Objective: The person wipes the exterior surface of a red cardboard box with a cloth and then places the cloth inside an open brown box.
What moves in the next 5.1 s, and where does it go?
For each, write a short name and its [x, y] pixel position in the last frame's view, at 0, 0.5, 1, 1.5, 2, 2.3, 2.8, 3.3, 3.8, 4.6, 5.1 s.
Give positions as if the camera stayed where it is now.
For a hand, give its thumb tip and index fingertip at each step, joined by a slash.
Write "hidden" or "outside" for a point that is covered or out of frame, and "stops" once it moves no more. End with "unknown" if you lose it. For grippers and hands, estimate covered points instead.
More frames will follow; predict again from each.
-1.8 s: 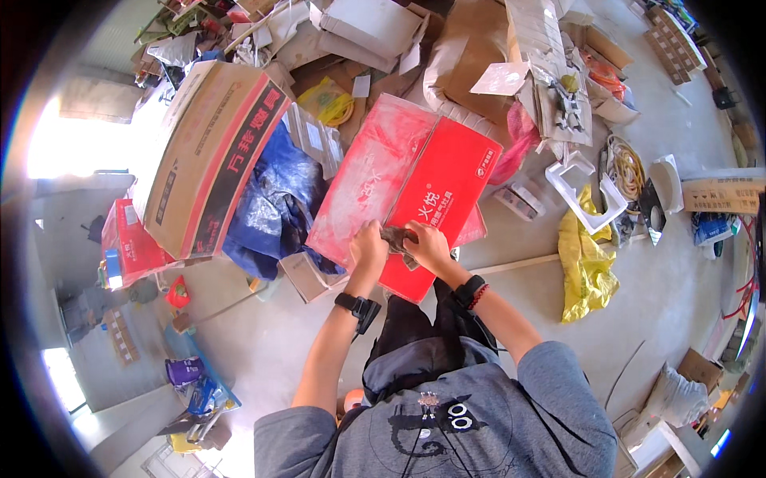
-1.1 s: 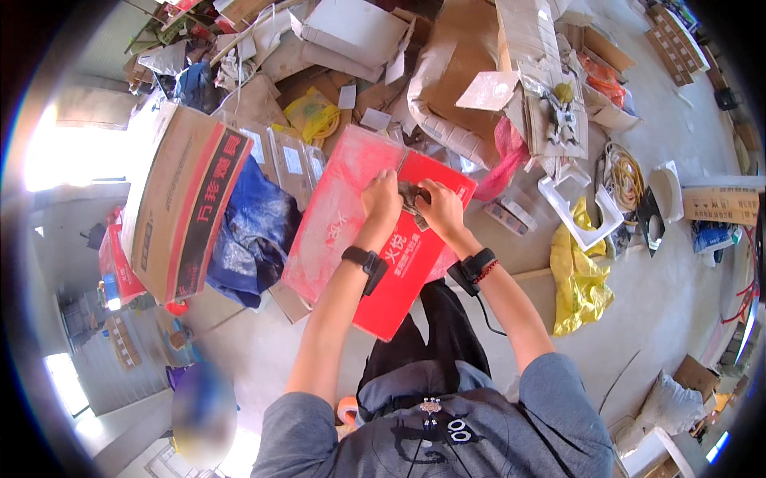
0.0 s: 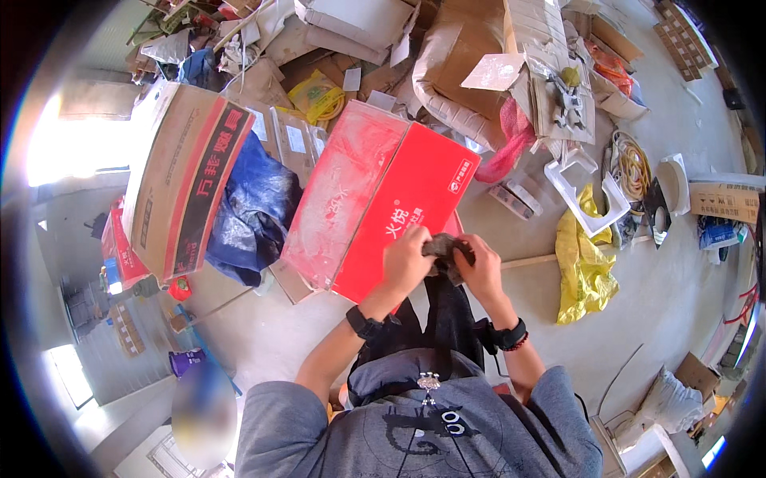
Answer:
brown-grey cleaning cloth: [445, 252] [372, 291] [390, 240] [474, 168] [450, 307] [401, 315] [334, 362] [313, 351] [317, 352] [317, 396] [331, 394]
left hand: [432, 251]/[428, 242] [360, 289]/[354, 284] [368, 234]/[370, 226] [452, 165]/[451, 155] [402, 303]/[401, 292] [359, 332]/[357, 317] [326, 363]/[308, 353] [314, 349]/[299, 341] [298, 359]/[294, 345] [361, 347]/[362, 313] [319, 363]/[348, 345]
right hand: [459, 251]/[462, 240] [378, 294]/[384, 282] [399, 238]/[405, 225] [486, 167]/[494, 161] [467, 295]/[467, 291] [405, 307]/[409, 301] [336, 347]/[334, 342] [316, 355]/[313, 338] [339, 357]/[327, 337] [325, 411]/[325, 392] [319, 441]/[308, 422]

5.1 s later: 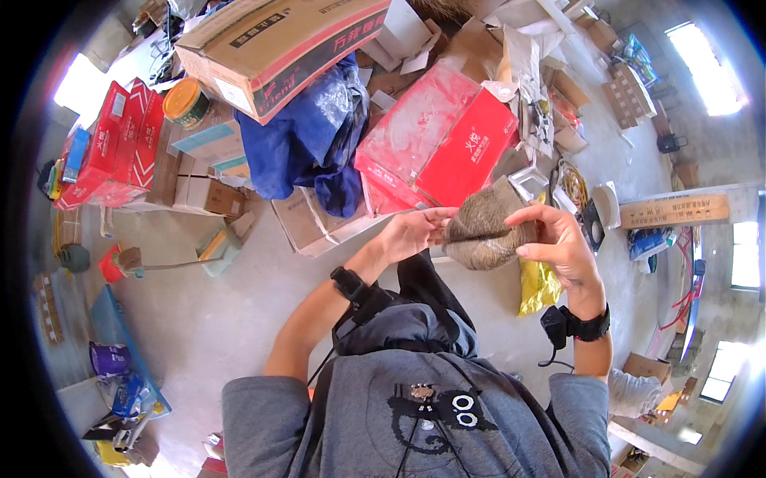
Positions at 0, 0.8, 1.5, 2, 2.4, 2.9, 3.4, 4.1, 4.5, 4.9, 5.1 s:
brown-grey cleaning cloth: [487, 227] [457, 222] [421, 215] [403, 212] [396, 183] [388, 173] [388, 177] [387, 168] [395, 155] [401, 143] [401, 140]
left hand: [434, 228]/[459, 213] [411, 225]/[421, 203] [387, 227]/[384, 207] [365, 199]/[363, 197] [365, 173]/[355, 169] [371, 176]/[357, 155] [367, 170]/[378, 159] [367, 153]/[372, 150] [376, 135]/[383, 134] [381, 126]/[388, 124] [383, 127]/[389, 122]
right hand: [520, 252]/[509, 223] [515, 240]/[501, 206] [473, 217]/[462, 199] [442, 197]/[439, 194] [421, 181]/[418, 185] [415, 188]/[419, 169] [410, 192]/[406, 180] [410, 181]/[404, 174] [415, 168]/[410, 162] [421, 156]/[416, 149] [422, 153]/[416, 144]

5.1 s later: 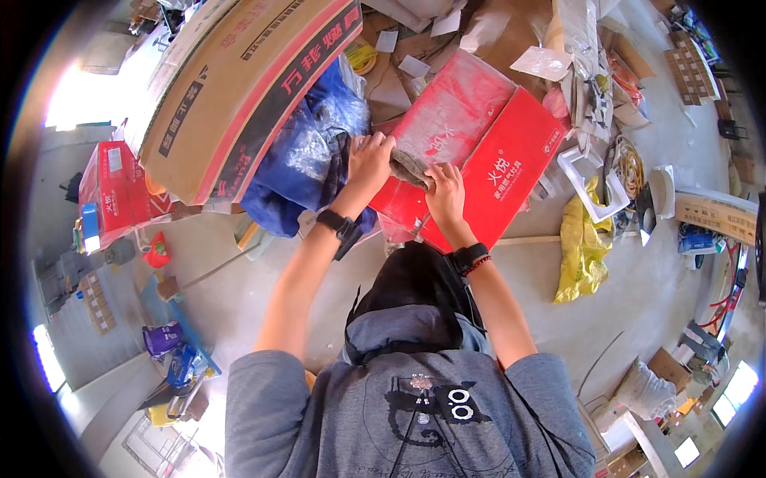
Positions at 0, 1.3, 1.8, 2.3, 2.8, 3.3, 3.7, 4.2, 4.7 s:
brown-grey cleaning cloth: [409, 168] [402, 203] [419, 175] [431, 145] [443, 127] [456, 107] [468, 95] [474, 66] [456, 33]
left hand: [386, 153]/[393, 145] [386, 209]/[392, 203] [400, 171]/[406, 167] [412, 137]/[416, 135] [425, 116]/[429, 114] [439, 100]/[441, 101] [448, 87]/[452, 86] [460, 56]/[462, 59] [440, 40]/[441, 31]
right hand: [435, 183]/[428, 172] [415, 225]/[415, 217] [429, 195]/[427, 185] [442, 159]/[439, 154] [455, 133]/[452, 132] [468, 116]/[465, 114] [479, 101]/[477, 99] [484, 79]/[483, 68] [475, 42]/[471, 30]

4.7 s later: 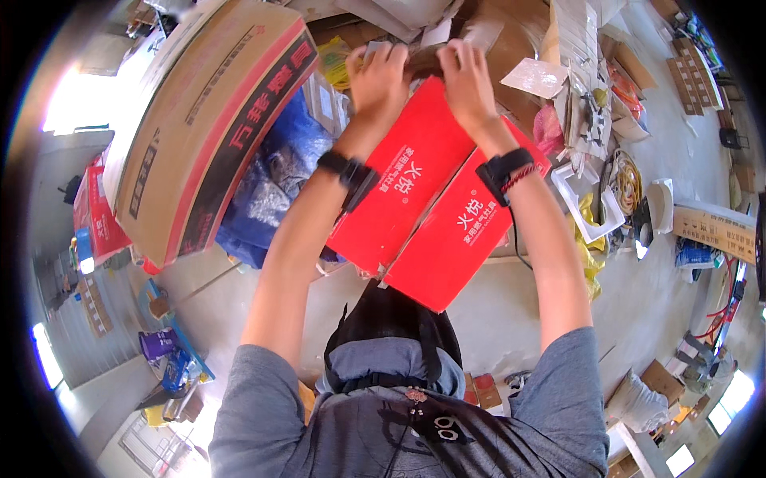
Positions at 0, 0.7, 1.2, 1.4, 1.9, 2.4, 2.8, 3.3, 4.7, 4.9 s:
brown-grey cleaning cloth: [423, 60] [348, 186] [387, 136] [420, 97] [382, 132] [335, 212] [292, 285] [283, 303] [323, 320] [323, 314]
left hand: [405, 69]/[404, 60] [351, 198]/[342, 201] [376, 150]/[376, 145] [412, 109]/[411, 106] [364, 148]/[363, 139] [330, 231]/[327, 224] [289, 293]/[281, 289] [281, 305]/[264, 305] [298, 306]/[311, 300] [316, 303]/[311, 304]
right hand: [445, 69]/[440, 56] [360, 183]/[355, 177] [400, 134]/[388, 126] [432, 96]/[415, 87] [398, 126]/[384, 117] [353, 216]/[342, 207] [308, 281]/[301, 279] [307, 309]/[293, 306] [331, 316]/[332, 309] [333, 325]/[338, 316]

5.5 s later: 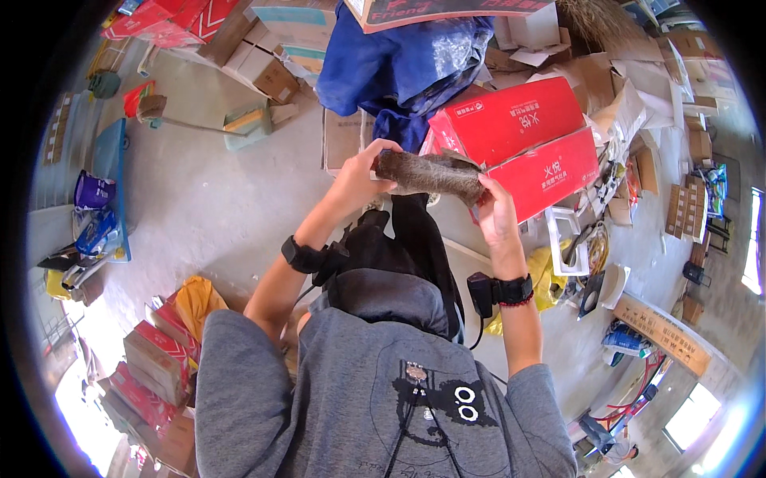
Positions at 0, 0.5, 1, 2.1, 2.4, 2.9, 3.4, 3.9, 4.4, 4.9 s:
brown-grey cleaning cloth: [431, 174] [446, 171] [415, 203] [401, 130] [424, 127] [419, 147] [415, 193] [412, 198] [426, 200] [427, 158]
left hand: [393, 185]/[396, 151] [401, 176]/[404, 155] [427, 180]/[427, 171] [305, 130]/[302, 99] [294, 112]/[293, 101] [296, 102]/[296, 89] [435, 156]/[451, 147] [429, 158]/[441, 148] [416, 190]/[438, 142] [373, 148]/[374, 132]
right hand: [483, 177]/[474, 169] [492, 178]/[489, 173] [442, 218]/[436, 208] [543, 149]/[538, 147] [571, 140]/[565, 138] [559, 198]/[560, 201] [459, 194]/[464, 185] [458, 174]/[463, 170] [458, 182]/[464, 178] [504, 151]/[507, 151]

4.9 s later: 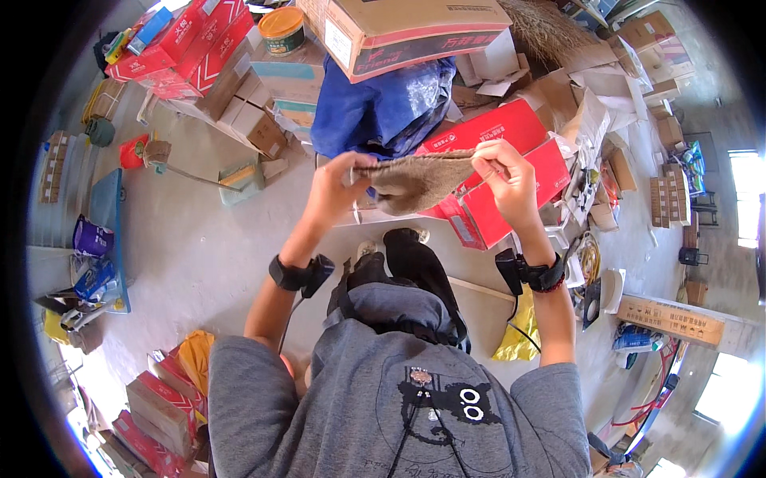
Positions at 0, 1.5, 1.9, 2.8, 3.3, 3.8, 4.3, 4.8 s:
brown-grey cleaning cloth: [414, 179] [423, 205] [431, 202] [429, 225] [433, 209] [417, 187] [422, 224] [450, 281]
left hand: [368, 178]/[367, 165] [400, 185]/[404, 178] [372, 175]/[386, 179] [388, 219]/[397, 179] [393, 210]/[389, 202] [413, 171]/[420, 175] [405, 225]/[397, 208] [443, 272]/[443, 269]
right hand: [475, 161]/[477, 161] [447, 208]/[437, 190] [466, 217]/[460, 203] [466, 228]/[453, 212] [473, 206]/[466, 201] [424, 176]/[425, 170] [440, 211]/[430, 202] [477, 283]/[471, 278]

